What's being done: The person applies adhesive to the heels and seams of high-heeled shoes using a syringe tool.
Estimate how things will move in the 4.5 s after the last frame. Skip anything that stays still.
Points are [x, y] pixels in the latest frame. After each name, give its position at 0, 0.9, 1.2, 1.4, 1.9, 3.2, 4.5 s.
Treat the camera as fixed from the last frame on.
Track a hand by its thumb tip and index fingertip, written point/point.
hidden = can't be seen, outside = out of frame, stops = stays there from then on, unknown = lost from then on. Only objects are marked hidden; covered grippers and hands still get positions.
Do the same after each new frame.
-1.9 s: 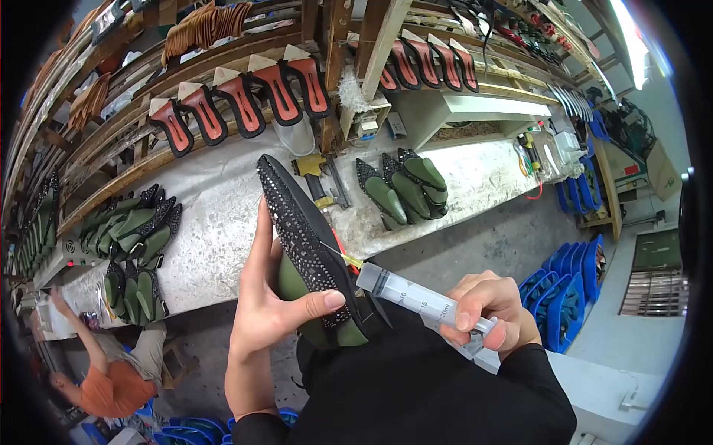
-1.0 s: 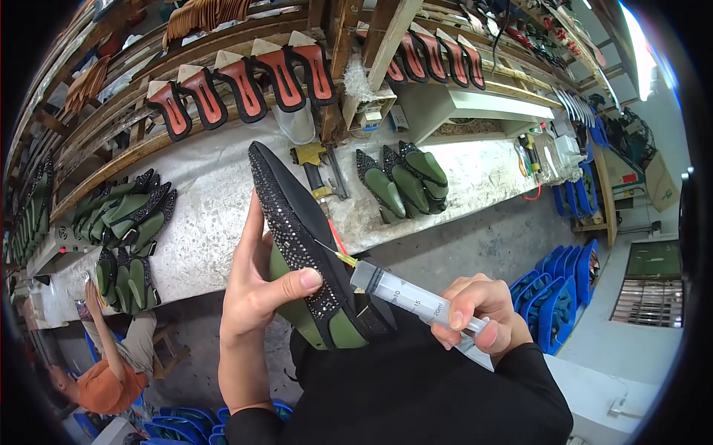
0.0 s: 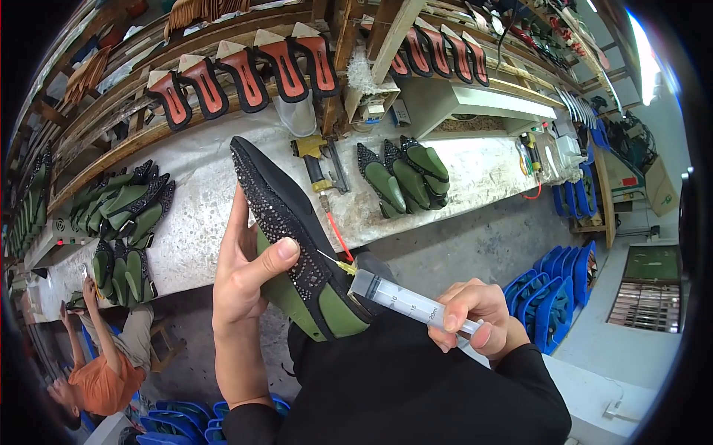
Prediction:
clear plastic syringe: [410, 305] [561, 342] [582, 347] [589, 360] [605, 377] [401, 149] [435, 146]
green shoe with black studded toe: [294, 245] [431, 282] [459, 290] [461, 305] [483, 329] [253, 197] hidden
left hand: [298, 249]/[265, 174] [446, 271]/[377, 171] [480, 279]/[407, 175] [479, 297]/[402, 172] [510, 341]/[405, 170] [258, 213]/[240, 202] [323, 179]/[310, 170]
right hand: [471, 350]/[442, 331] [597, 370]/[579, 360] [615, 374]/[599, 365] [619, 381]/[605, 373] [634, 388]/[622, 381] [420, 160]/[406, 148] [438, 157]/[435, 146]

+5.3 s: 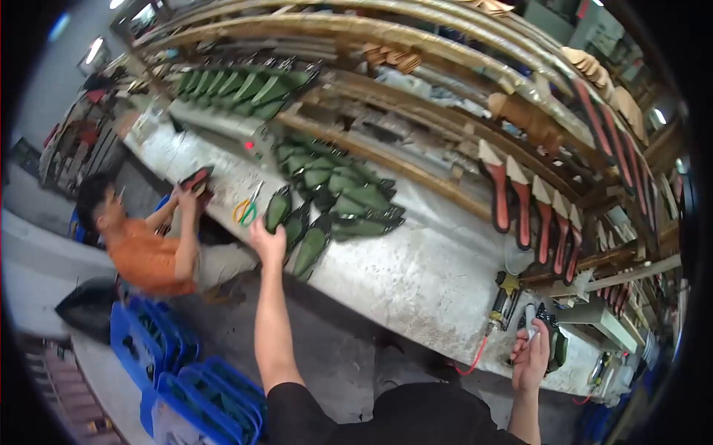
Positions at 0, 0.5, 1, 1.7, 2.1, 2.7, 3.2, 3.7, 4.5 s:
clear plastic syringe: [530, 323] [580, 361] [613, 389] [596, 441] [610, 435] [600, 439] [599, 439] [598, 438] [593, 440]
green shoe with black studded toe: [277, 209] [403, 309] [544, 401] [591, 427] [598, 420] [595, 420] [594, 418] [595, 416] [594, 410]

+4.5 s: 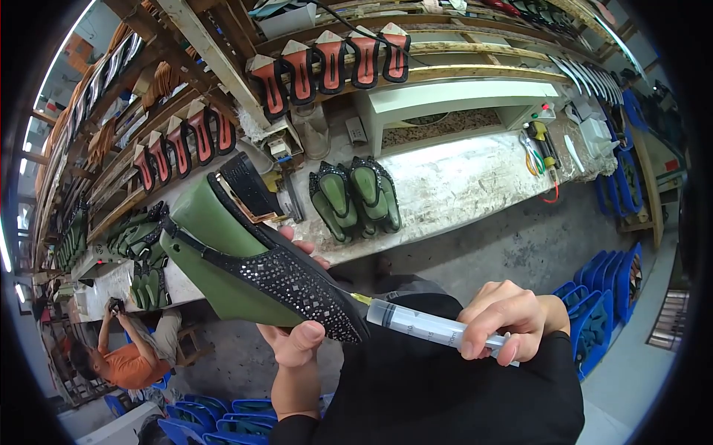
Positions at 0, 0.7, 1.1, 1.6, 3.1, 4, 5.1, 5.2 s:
clear plastic syringe: [429, 328] [426, 335] [424, 333] [427, 333] [410, 206] [549, 200] [247, 363] [239, 361]
green shoe with black studded toe: [262, 261] [256, 263] [268, 268] [280, 269] [354, 249] [352, 271] [214, 299] [211, 299]
left hand: [320, 325]/[261, 237] [306, 315]/[248, 238] [284, 299]/[257, 239] [259, 274]/[271, 236] [328, 251]/[351, 239] [378, 293]/[330, 232] [267, 358]/[175, 243] [263, 361]/[174, 244]
right hand: [492, 362]/[465, 352] [487, 370]/[462, 358] [482, 367]/[459, 357] [482, 363]/[460, 353] [363, 265]/[393, 232] [554, 299]/[536, 245] outside/[277, 432] outside/[274, 432]

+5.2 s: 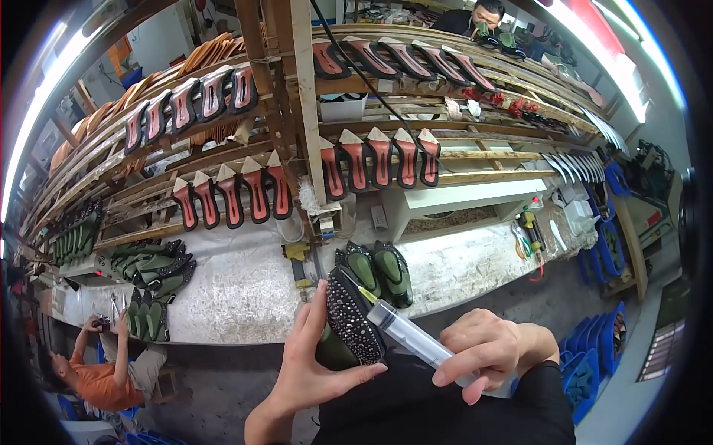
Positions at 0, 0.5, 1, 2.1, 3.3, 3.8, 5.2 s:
clear plastic syringe: [417, 340] [401, 331] [348, 343] [314, 359] [315, 380] [318, 379] [319, 375]
green shoe with black studded toe: [352, 323] [330, 321] [289, 324] [256, 318] [246, 333] [247, 332] [240, 320]
left hand: [380, 367]/[326, 282] [360, 370]/[306, 282] [318, 370]/[272, 288] [277, 355]/[245, 280] [238, 332]/[233, 293] [231, 325]/[234, 294] [236, 323]/[220, 283]
right hand: [462, 399]/[436, 379] [468, 380]/[436, 364] [413, 394]/[382, 375] [365, 395]/[341, 386] [360, 408]/[341, 402] [361, 408]/[343, 400] [361, 393]/[343, 391]

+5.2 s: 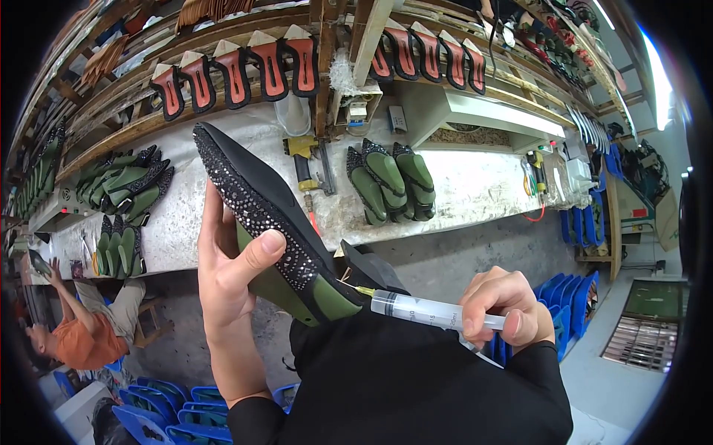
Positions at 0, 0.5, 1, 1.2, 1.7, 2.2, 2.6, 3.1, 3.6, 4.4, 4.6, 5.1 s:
clear plastic syringe: [430, 314] [556, 244] [420, 292] [412, 284] [431, 269] [460, 258] [448, 267] [455, 274] [433, 271] [400, 275] [393, 276] [384, 283]
green shoe with black studded toe: [278, 231] [284, 232] [315, 239] [314, 236] [317, 235] [321, 233] [310, 236] [307, 242] [281, 220] [261, 216] [257, 215] [250, 217]
left hand: [277, 238]/[241, 170] [291, 246]/[249, 168] [361, 310]/[278, 181] [360, 308]/[277, 181] [360, 307]/[279, 178] [368, 310]/[287, 175] [364, 313]/[274, 171] [357, 311]/[268, 173] [336, 297]/[247, 160] [307, 277]/[227, 148] [300, 274]/[226, 148] [272, 256]/[223, 148]
right hand: [510, 334]/[465, 333] [624, 310]/[604, 289] [466, 402]/[437, 364] [459, 400]/[431, 359] [477, 372]/[459, 341] [517, 350]/[499, 321] [521, 354]/[496, 332] [521, 340]/[495, 323] [517, 342]/[477, 326] [503, 349]/[456, 329] [494, 358]/[448, 335] [489, 354]/[440, 335]

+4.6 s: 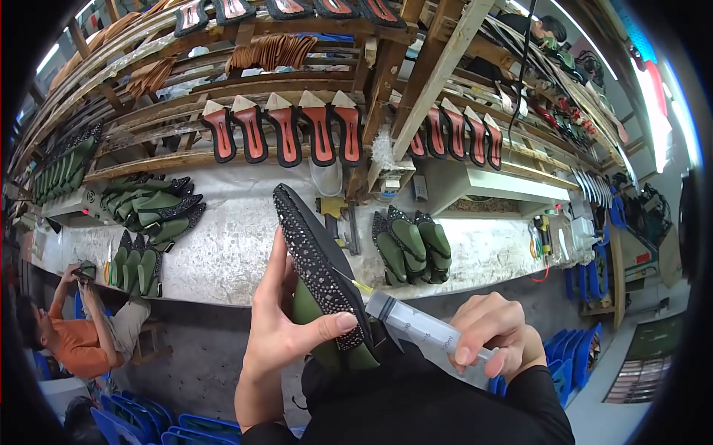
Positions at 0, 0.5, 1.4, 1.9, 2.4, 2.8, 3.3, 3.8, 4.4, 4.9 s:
clear plastic syringe: [422, 326] [415, 330] [420, 335] [428, 349] [534, 295] [465, 270] [451, 277] [455, 292] [451, 283] [462, 281]
green shoe with black studded toe: [325, 280] [318, 281] [320, 285] [320, 289] [323, 293] [342, 301] [342, 302] [340, 299] [309, 278] [353, 285]
left hand: [356, 324]/[299, 225] [336, 310]/[294, 223] [325, 296]/[300, 226] [315, 289]/[299, 231] [314, 291]/[299, 232] [360, 330]/[322, 239] [368, 341]/[317, 241] [374, 347]/[311, 247] [325, 287]/[290, 242] [360, 302]/[338, 238]
right hand: [484, 374]/[455, 361] [481, 372]/[450, 362] [485, 367]/[452, 362] [490, 376]/[457, 373] [595, 317]/[571, 322] [520, 361]/[478, 314] [488, 373]/[452, 324] [492, 392]/[457, 343] [469, 343]/[447, 312] [483, 334]/[463, 313]

